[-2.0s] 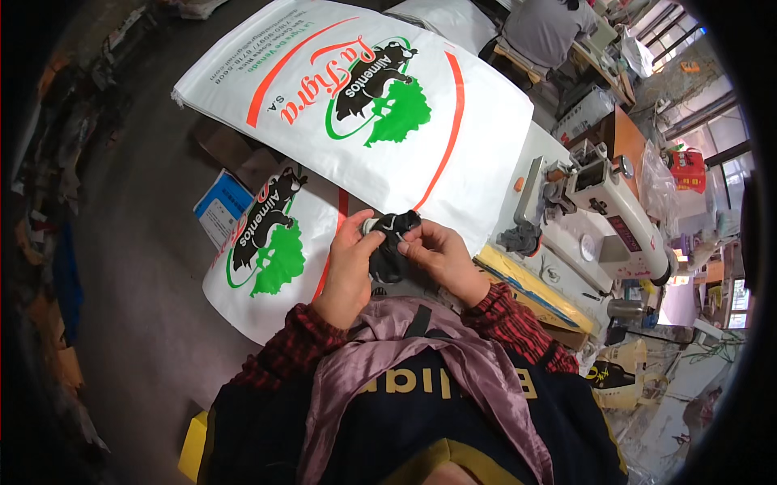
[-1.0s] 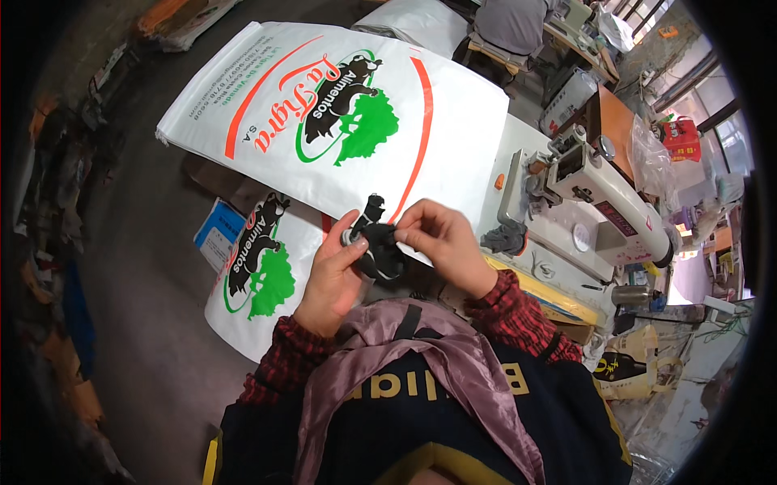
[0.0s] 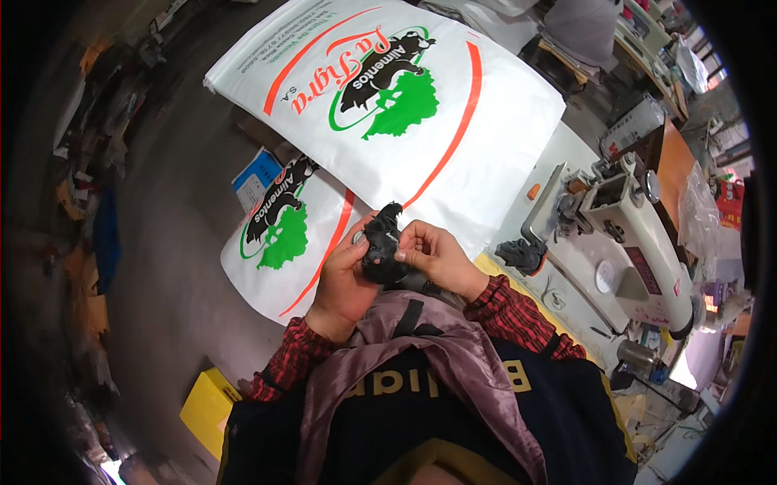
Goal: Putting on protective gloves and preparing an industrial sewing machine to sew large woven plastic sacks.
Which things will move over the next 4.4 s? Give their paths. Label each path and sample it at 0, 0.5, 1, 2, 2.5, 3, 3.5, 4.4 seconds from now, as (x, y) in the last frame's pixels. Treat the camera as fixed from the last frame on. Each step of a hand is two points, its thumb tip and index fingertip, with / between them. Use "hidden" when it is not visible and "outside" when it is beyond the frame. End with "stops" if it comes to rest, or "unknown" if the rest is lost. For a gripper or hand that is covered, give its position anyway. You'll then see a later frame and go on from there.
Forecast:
black glove with white stripes: (384, 249) (374, 244) (394, 235) (382, 233) (398, 222) (344, 219) (303, 234) (293, 232)
left hand: (364, 238)/(380, 215) (369, 245)/(364, 216) (381, 244)/(390, 215) (384, 250)/(384, 217) (403, 239)/(381, 201) (353, 230)/(329, 203) (303, 235)/(300, 214) (285, 241)/(287, 207)
right hand: (398, 254)/(400, 247) (394, 245)/(394, 241) (423, 200)/(419, 211) (413, 238)/(404, 234) (421, 229)/(425, 229) (368, 226)/(372, 223) (313, 233)/(315, 230) (313, 231)/(318, 232)

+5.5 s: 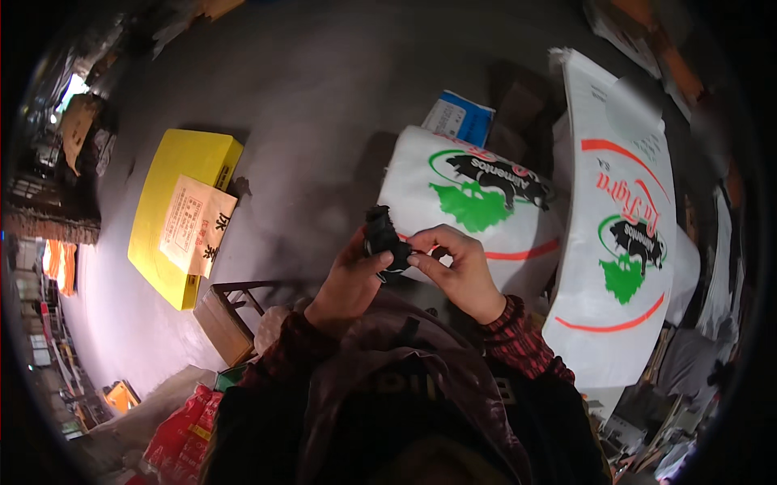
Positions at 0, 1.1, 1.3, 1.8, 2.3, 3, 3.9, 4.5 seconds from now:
black glove with white stripes: (386, 244) (269, 45) (289, 6) outside outside hidden outside outside
left hand: (391, 255)/(394, 226) (258, 51)/(265, 43) (272, 9)/(280, 4) outside outside outside outside outside
right hand: (420, 256)/(421, 243) (308, 30)/(308, 32) (320, 0)/(321, 3) outside outside outside outside outside

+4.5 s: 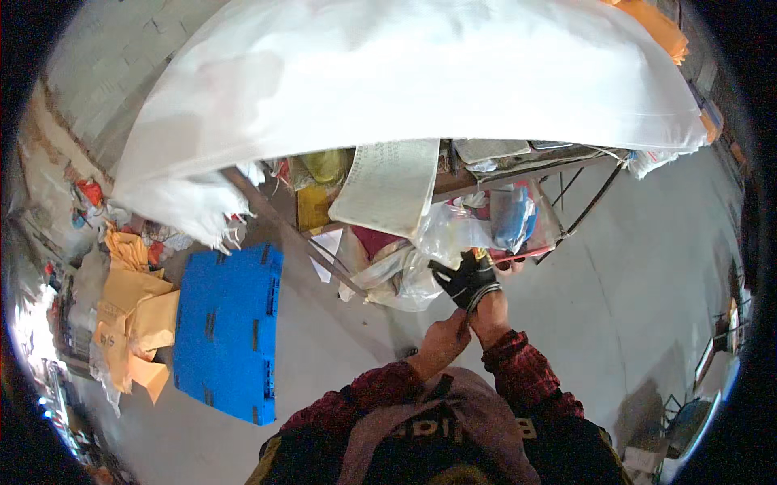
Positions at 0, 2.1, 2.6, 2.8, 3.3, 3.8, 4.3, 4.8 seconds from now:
black glove with white stripes: (469, 281) (477, 257) (473, 279) (479, 283) (470, 294) (472, 298) (481, 288) (469, 265)
left hand: (466, 331)/(462, 318) (482, 324)/(476, 327) (476, 336)/(468, 337) (452, 299)/(447, 295) (445, 288)/(442, 281) (444, 293)/(441, 289) (430, 283)/(424, 278) (473, 302)/(464, 291)
right hand: (461, 290)/(459, 269) (439, 250)/(435, 222) (468, 272)/(461, 251) (474, 283)/(467, 262) (468, 297)/(462, 282) (479, 311)/(473, 294) (463, 295)/(454, 276) (473, 252)/(458, 240)

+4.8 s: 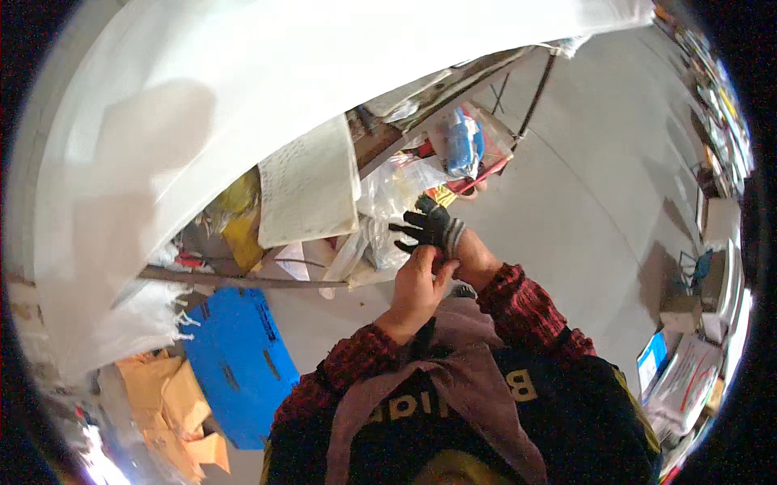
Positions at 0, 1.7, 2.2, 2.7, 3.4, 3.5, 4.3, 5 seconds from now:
black glove with white stripes: (435, 228) (566, 261) (564, 275) (626, 287) (637, 413) (636, 418) (632, 484) hidden
left hand: (456, 265)/(440, 257) (568, 267)/(571, 260) (587, 300)/(592, 299) (596, 291)/(599, 278) (595, 431)/(593, 427) (596, 433)/(594, 429) (630, 474)/(628, 473) unknown
right hand: (432, 213)/(411, 204) (544, 267)/(542, 265) (552, 275)/(545, 270) (656, 284)/(656, 254) (661, 407)/(662, 389) (658, 409)/(659, 396) (641, 483)/(642, 478) unknown

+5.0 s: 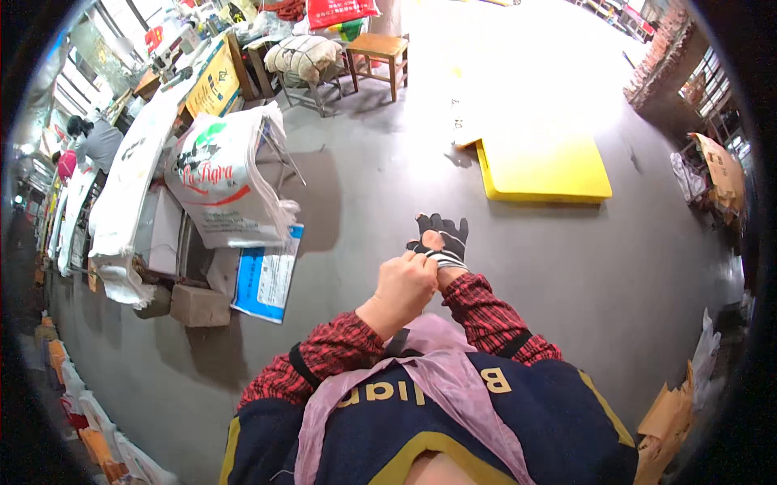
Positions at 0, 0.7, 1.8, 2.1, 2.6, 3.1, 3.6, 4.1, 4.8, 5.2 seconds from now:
black glove with white stripes: (444, 242) (379, 65) (258, 32) (239, 36) (219, 48) (205, 48) (200, 45) (191, 43) (189, 32) (186, 31)
white elastic wrist wrap: hidden hidden (198, 57) (198, 57) (198, 57) (195, 56) (189, 45) (181, 39) (183, 30) (181, 30)
left hand: (432, 273)/(428, 270) (370, 53)/(372, 54) (205, 77)/(207, 79) (204, 49)/(203, 52) (194, 56)/(193, 58) (194, 58)/(192, 59) (190, 41)/(188, 40) (181, 37)/(179, 38) (182, 31)/(181, 31) (183, 30)/(181, 30)
right hand: (397, 231)/(408, 202) (374, 71)/(364, 80) (247, 38)/(247, 41) (228, 42)/(230, 45) (211, 52)/(211, 54) (198, 52)/(196, 55) (187, 52)/(184, 57) (180, 46)/(176, 47) (179, 35)/(172, 42) (176, 32)/(171, 41)

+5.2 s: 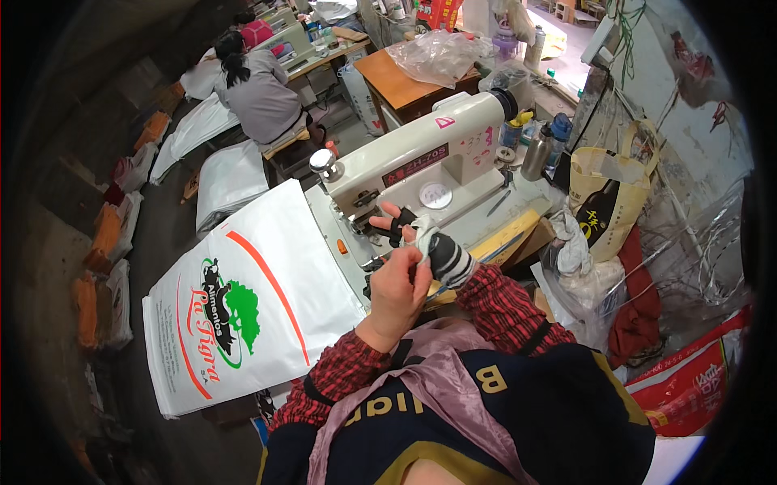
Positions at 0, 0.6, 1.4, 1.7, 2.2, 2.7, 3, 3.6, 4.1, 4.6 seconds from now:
black glove with white stripes: (439, 251) (404, 212) (419, 208) (429, 204) (440, 238) (434, 268) (415, 273) (393, 265) (403, 271) (414, 269)
gray glove with orange trim: (379, 278) (379, 278) (379, 278) (379, 278) (379, 278) (383, 279) (379, 287) (365, 276) (350, 264) (370, 284)
white elastic wrist wrap: (424, 236) (424, 231) (449, 239) (459, 235) (479, 256) (454, 276) (437, 280) (423, 285) (427, 302) (434, 297)
left hand: (423, 261)/(416, 259) (454, 258)/(452, 258) (450, 278)/(440, 271) (447, 267)/(432, 259) (415, 316)/(411, 313) (378, 292)/(369, 281) (374, 300)/(375, 289) (364, 275)/(361, 279) (341, 262)/(340, 251) (352, 286)/(354, 258)
right hand: (401, 232)/(384, 205) (374, 236)/(377, 192) (453, 167)/(412, 165) (465, 166)/(427, 162) (447, 217)/(423, 213) (420, 268)/(415, 266) (402, 278)/(395, 275) (387, 285)/(385, 274) (384, 289)/(374, 281) (387, 264)/(381, 258)

